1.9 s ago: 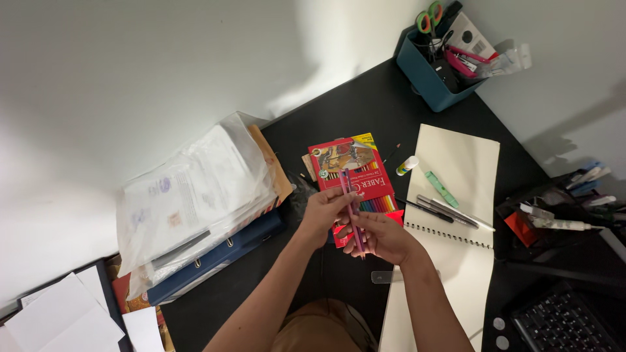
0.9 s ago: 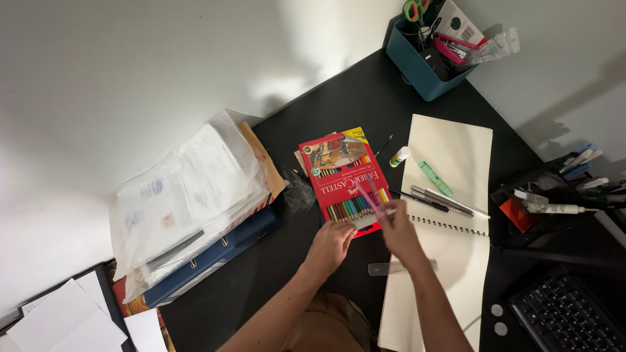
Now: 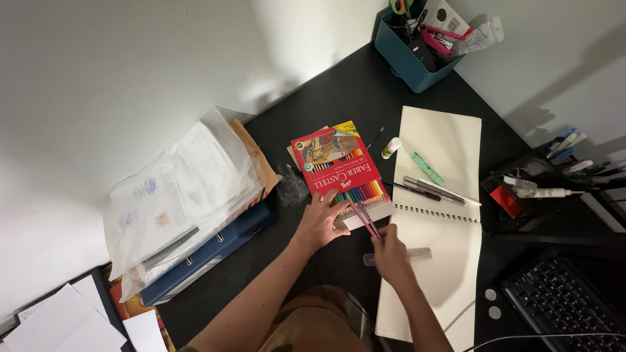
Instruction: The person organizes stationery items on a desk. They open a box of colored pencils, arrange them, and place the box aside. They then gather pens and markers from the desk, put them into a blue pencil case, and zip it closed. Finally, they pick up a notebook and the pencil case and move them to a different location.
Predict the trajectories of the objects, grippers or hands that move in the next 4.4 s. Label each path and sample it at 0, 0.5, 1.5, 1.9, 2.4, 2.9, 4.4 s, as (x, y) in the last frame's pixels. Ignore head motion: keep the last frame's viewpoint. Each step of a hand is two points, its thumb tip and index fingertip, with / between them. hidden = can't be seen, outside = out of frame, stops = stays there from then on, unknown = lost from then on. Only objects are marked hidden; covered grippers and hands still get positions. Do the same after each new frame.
pink and purple colored pencils: (367, 222) (359, 212) (354, 202) (359, 211) (358, 208) stops
left hand: (347, 236)/(348, 202) (348, 233)/(350, 193) (350, 231)/(340, 186) (347, 236)/(348, 210) (346, 239)/(351, 224) (342, 207)/(349, 198) (321, 187)/(313, 135)
right hand: (374, 236)/(383, 232) (365, 227)/(372, 226) (350, 209)/(362, 206) (361, 221)/(367, 218) (362, 216)/(365, 211) (357, 210)/(367, 205) (361, 214)/(368, 208)

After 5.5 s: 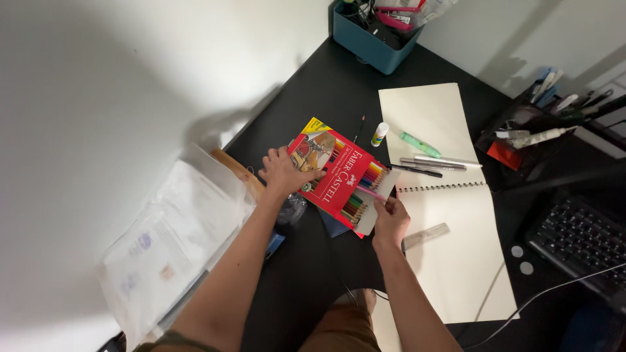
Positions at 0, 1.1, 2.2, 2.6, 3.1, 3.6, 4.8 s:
pink and purple colored pencils: (372, 194) (436, 194) (431, 251) (422, 289) (459, 351) outside hidden
red Faber-Castell pencil box: (338, 176) (391, 178) (413, 214) (411, 248) (464, 314) outside outside
left hand: (322, 179)/(285, 151) (333, 180)/(346, 168) (409, 246)/(402, 225) (403, 286)/(398, 260) outside/(448, 327) outside outside
right hand: (377, 201)/(381, 199) (455, 214)/(484, 172) (430, 254)/(494, 244) (475, 299)/(486, 291) outside outside outside

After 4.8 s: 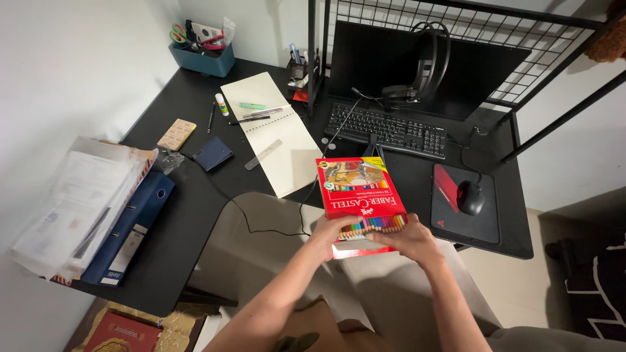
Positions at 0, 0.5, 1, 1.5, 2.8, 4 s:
red Faber-Castell pencil box: (362, 203) (318, 185) (255, 162) (232, 142) (232, 111) (244, 126)
left hand: (360, 219)/(357, 210) (310, 201)/(310, 193) (248, 173)/(253, 170) (220, 154)/(226, 153) (224, 135)/(223, 132) (229, 139)/(231, 136)
right hand: (368, 238)/(401, 228) (338, 217)/(353, 197) (268, 185)/(290, 170) (246, 162)/(267, 153) (256, 127)/(266, 108) (262, 135)/(275, 129)

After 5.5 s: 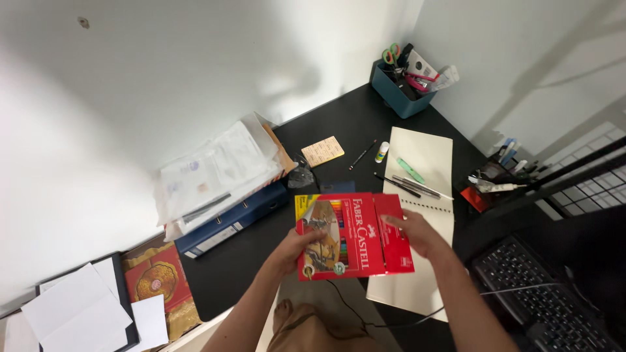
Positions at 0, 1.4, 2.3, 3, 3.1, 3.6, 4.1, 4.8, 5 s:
red Faber-Castell pencil box: (353, 236) (342, 212) (259, 188) (224, 186) (221, 185) (204, 185) stops
clear plastic ruler: hidden hidden (386, 233) (386, 233) (386, 233) (386, 233) (389, 237) (411, 190) (424, 166)
left hand: (323, 232)/(327, 228) (319, 201)/(325, 201) (233, 179)/(217, 178) (229, 189)/(208, 168) (228, 190)/(212, 172) (281, 188)/(274, 161) (344, 214)/(347, 189) (405, 196)/(405, 194) (415, 180)/(418, 182)
right hand: (380, 217)/(390, 209) (382, 206)/(378, 202) (292, 188)/(291, 179) (246, 185)/(258, 170) (244, 185)/(256, 169) (353, 196)/(362, 189) (394, 258)/(396, 237) (406, 208)/(408, 209) (423, 192)/(424, 187)

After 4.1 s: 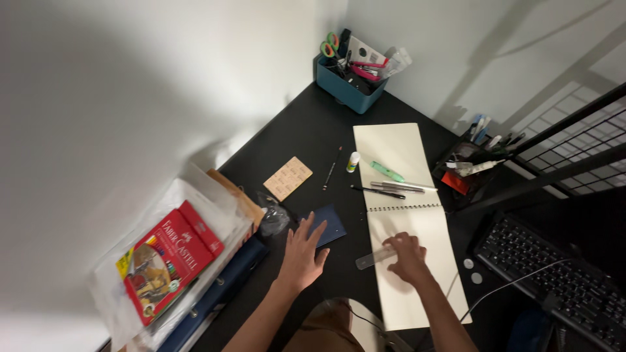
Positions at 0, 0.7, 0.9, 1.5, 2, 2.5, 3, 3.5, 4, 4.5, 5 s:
clear plastic ruler: (379, 256) (392, 214) (400, 187) (507, 112) (501, 94) (493, 103) hidden hidden hidden hidden hidden
pair of gray pens: (397, 187) (397, 187) (397, 187) (397, 187) (397, 187) (397, 187) (397, 187) (381, 188) (390, 200) (371, 211) (391, 225)
white pen: (410, 186) (410, 186) (410, 186) (410, 186) (410, 186) (410, 186) (410, 186) (404, 192) (396, 201) (407, 215) (413, 226)
left hand: (326, 251)/(323, 223) (386, 215)/(385, 208) (393, 197)/(396, 196) (430, 164)/(418, 148) (428, 132)/(423, 113) (404, 140)/(411, 129) (376, 188)/(383, 179) (369, 199)/(370, 190) (387, 182)/(391, 186) (376, 194)/(373, 193) (397, 208)/(396, 205)
right hand: (389, 271)/(385, 248) (390, 226)/(392, 225) (404, 206)/(403, 199) (527, 121)/(531, 115) (521, 91)/(526, 92) (501, 104)/(505, 102) (418, 177)/(416, 171) (399, 196)/(395, 187) (392, 214)/(383, 214) (400, 206)/(388, 210) (403, 217)/(396, 219)

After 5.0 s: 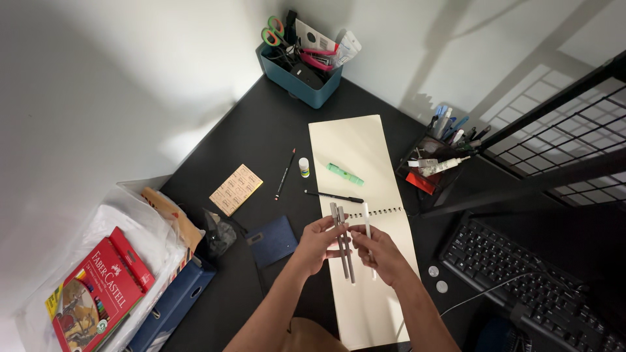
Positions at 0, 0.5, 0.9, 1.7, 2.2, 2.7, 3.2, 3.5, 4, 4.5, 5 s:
pair of gray pens: (342, 242) (350, 225) (328, 181) (348, 206) (350, 223) (352, 219) (360, 211) (393, 195) (379, 173) (370, 186) (409, 160)
white pen: (369, 241) (355, 218) (354, 214) (353, 203) (355, 219) (363, 215) (370, 212) (402, 184) (384, 178) (375, 193) (414, 169)
black pen: (335, 197) (335, 197) (324, 192) (343, 196) (346, 207) (344, 210) (345, 195) (333, 206) (373, 172) (367, 180) (409, 156)
left hand: (346, 225)/(349, 220) (340, 218)/(337, 211) (317, 199)/(317, 193) (321, 191)/(343, 208) (356, 235)/(358, 244) (345, 234)/(353, 242) (340, 213)/(357, 230) (329, 227)/(328, 245) (342, 208)/(336, 175) (363, 203)/(346, 164) (382, 183)/(385, 171)
right hand: (355, 233)/(350, 234) (347, 217)/(340, 219) (339, 200)/(337, 178) (348, 194)/(339, 196) (341, 211)/(329, 212) (374, 207)/(364, 205) (371, 194)/(351, 196) (376, 196)/(371, 183) (367, 168)/(355, 176) (351, 188)/(355, 190) (384, 174)/(385, 172)

